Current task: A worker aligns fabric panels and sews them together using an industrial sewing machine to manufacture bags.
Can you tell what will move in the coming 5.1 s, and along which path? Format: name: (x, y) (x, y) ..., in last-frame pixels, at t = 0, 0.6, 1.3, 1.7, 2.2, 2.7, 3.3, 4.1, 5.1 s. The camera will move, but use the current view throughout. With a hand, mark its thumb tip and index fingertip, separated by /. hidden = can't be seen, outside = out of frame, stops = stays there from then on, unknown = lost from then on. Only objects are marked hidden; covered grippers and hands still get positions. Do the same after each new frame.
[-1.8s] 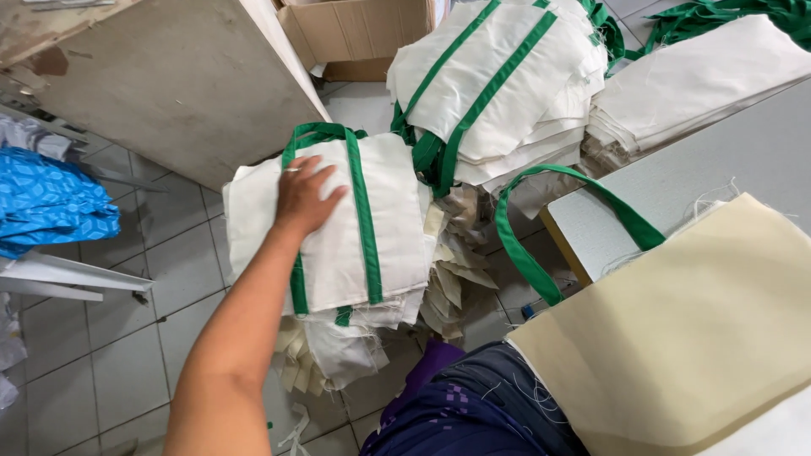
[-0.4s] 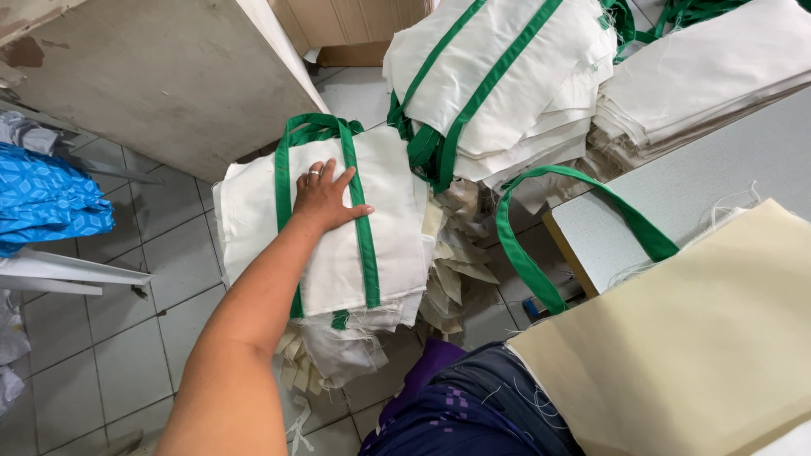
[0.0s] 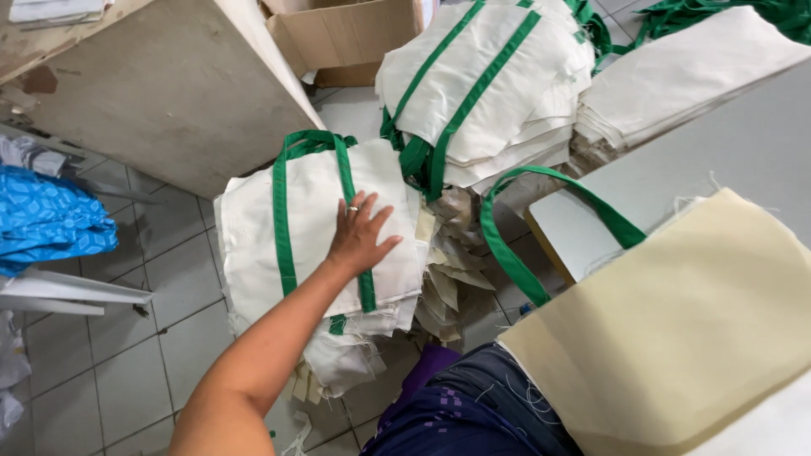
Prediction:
beige and white fabric bag panels with green handles: hidden (626, 365) (628, 336) (634, 330) (628, 324) (676, 310) (678, 308) (674, 308) (753, 286)
left hand: (398, 241)/(390, 210) (586, 248)/(579, 230) (751, 455)/outside outside outside outside outside outside outside

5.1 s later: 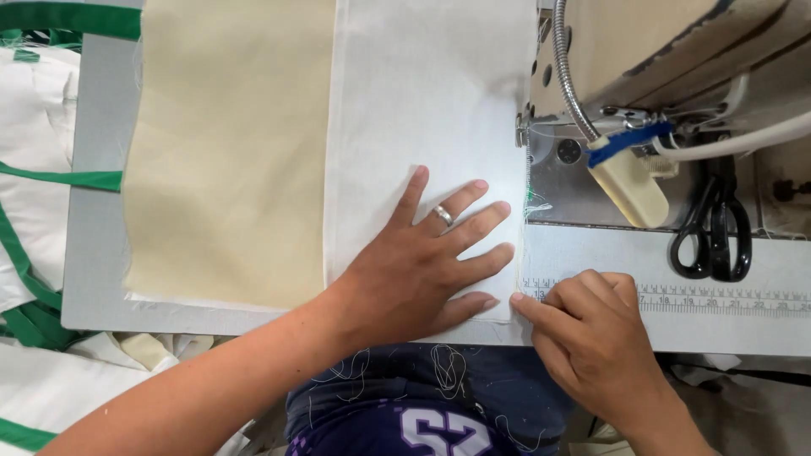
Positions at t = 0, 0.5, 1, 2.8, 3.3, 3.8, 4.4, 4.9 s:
beige and white fabric bag panels with green handles: (329, 146) (330, 88) (326, 52) (336, 42) (336, 42) outside (313, 253) (315, 277)
left hand: (491, 304)/(500, 256) (502, 231)/(511, 177) (502, 158)/(515, 108) unknown
right hand: (538, 310)/(512, 302) (545, 238)/(528, 220) (563, 169)/(529, 151) unknown

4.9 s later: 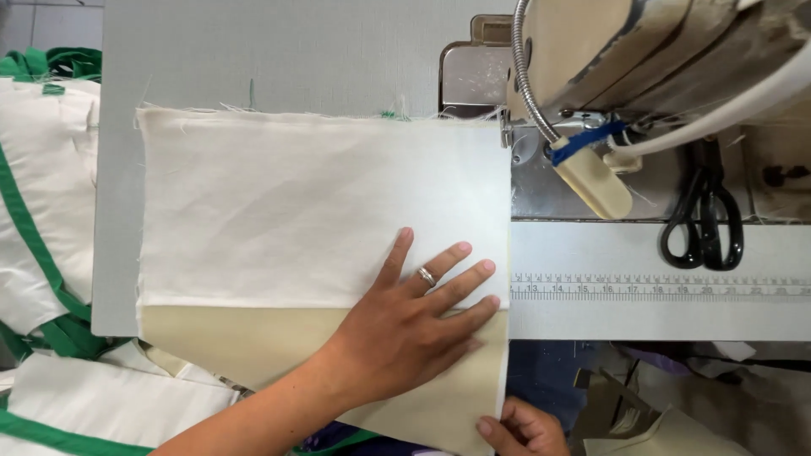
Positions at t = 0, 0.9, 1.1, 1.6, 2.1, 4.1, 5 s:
beige and white fabric bag panels with green handles: (323, 285) (327, 195) (330, 201) (331, 152) (329, 125) (299, 89) (282, 131)
left hand: (479, 335)/(491, 305) (483, 286)/(480, 207) (486, 311)/(479, 207) (483, 257)/(484, 148) (487, 283)/(497, 228) (286, 257)/(282, 224) (307, 330)/(284, 320)
right hand: (479, 418)/(481, 423) (501, 358)/(495, 379) (522, 381)/(533, 375) (504, 282)/(507, 231) (535, 290)/(508, 280) (565, 408)/(570, 329) (390, 352)/(377, 329)

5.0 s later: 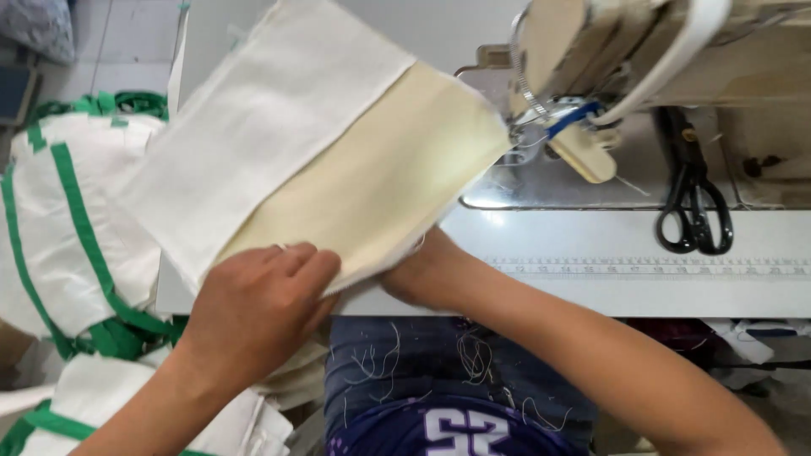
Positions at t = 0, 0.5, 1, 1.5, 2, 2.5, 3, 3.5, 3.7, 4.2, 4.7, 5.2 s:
beige and white fabric bag panels with green handles: (317, 146) (358, 269) (363, 259) (364, 214) (371, 176) (370, 182) (365, 174) (368, 130) (367, 109) (362, 88) (358, 80) (357, 78)
left hand: (341, 297)/(324, 283) (437, 407)/(450, 383) (492, 309)/(501, 234) (499, 243)/(507, 169) (492, 299)/(507, 246) (485, 310)/(497, 254) (493, 305)/(490, 259) (496, 234)/(508, 185) (493, 204)/(506, 157) (491, 149)/(501, 101) (489, 139)/(498, 93) (489, 139)/(496, 95)
right hand: (413, 320)/(402, 297) (487, 337)/(471, 330) (519, 369)/(492, 364) (524, 308)/(504, 308) (524, 307)/(514, 305) (521, 318)/(516, 314) (514, 344)/(515, 311) (524, 290)/(518, 244) (526, 264)/(517, 215) (510, 225)/(518, 159) (521, 216)/(539, 160) (518, 213)/(541, 163)

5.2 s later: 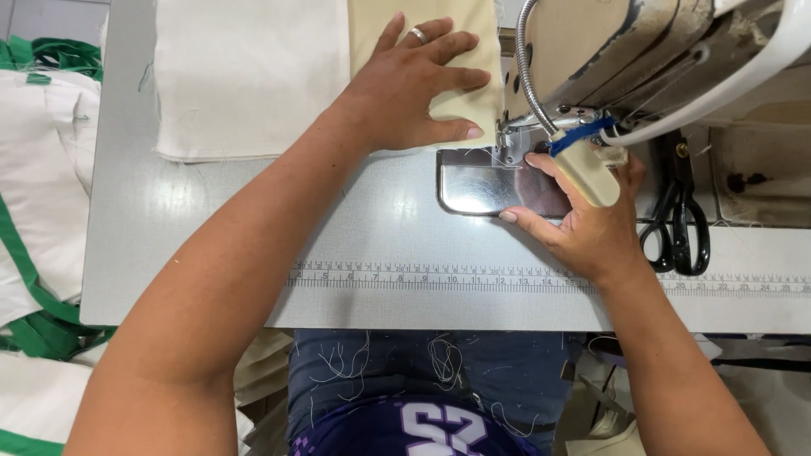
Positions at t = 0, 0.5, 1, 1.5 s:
beige and white fabric bag panels with green handles: (327, 51) (299, 262) (326, 255) (327, 231)
left hand: (476, 133)/(486, 83) (476, 243)/(448, 142) (484, 270)/(482, 194) (495, 328)/(499, 256)
right hand: (503, 217)/(529, 163) (504, 227)/(519, 165) (499, 227)/(512, 169) (518, 223)/(504, 211)

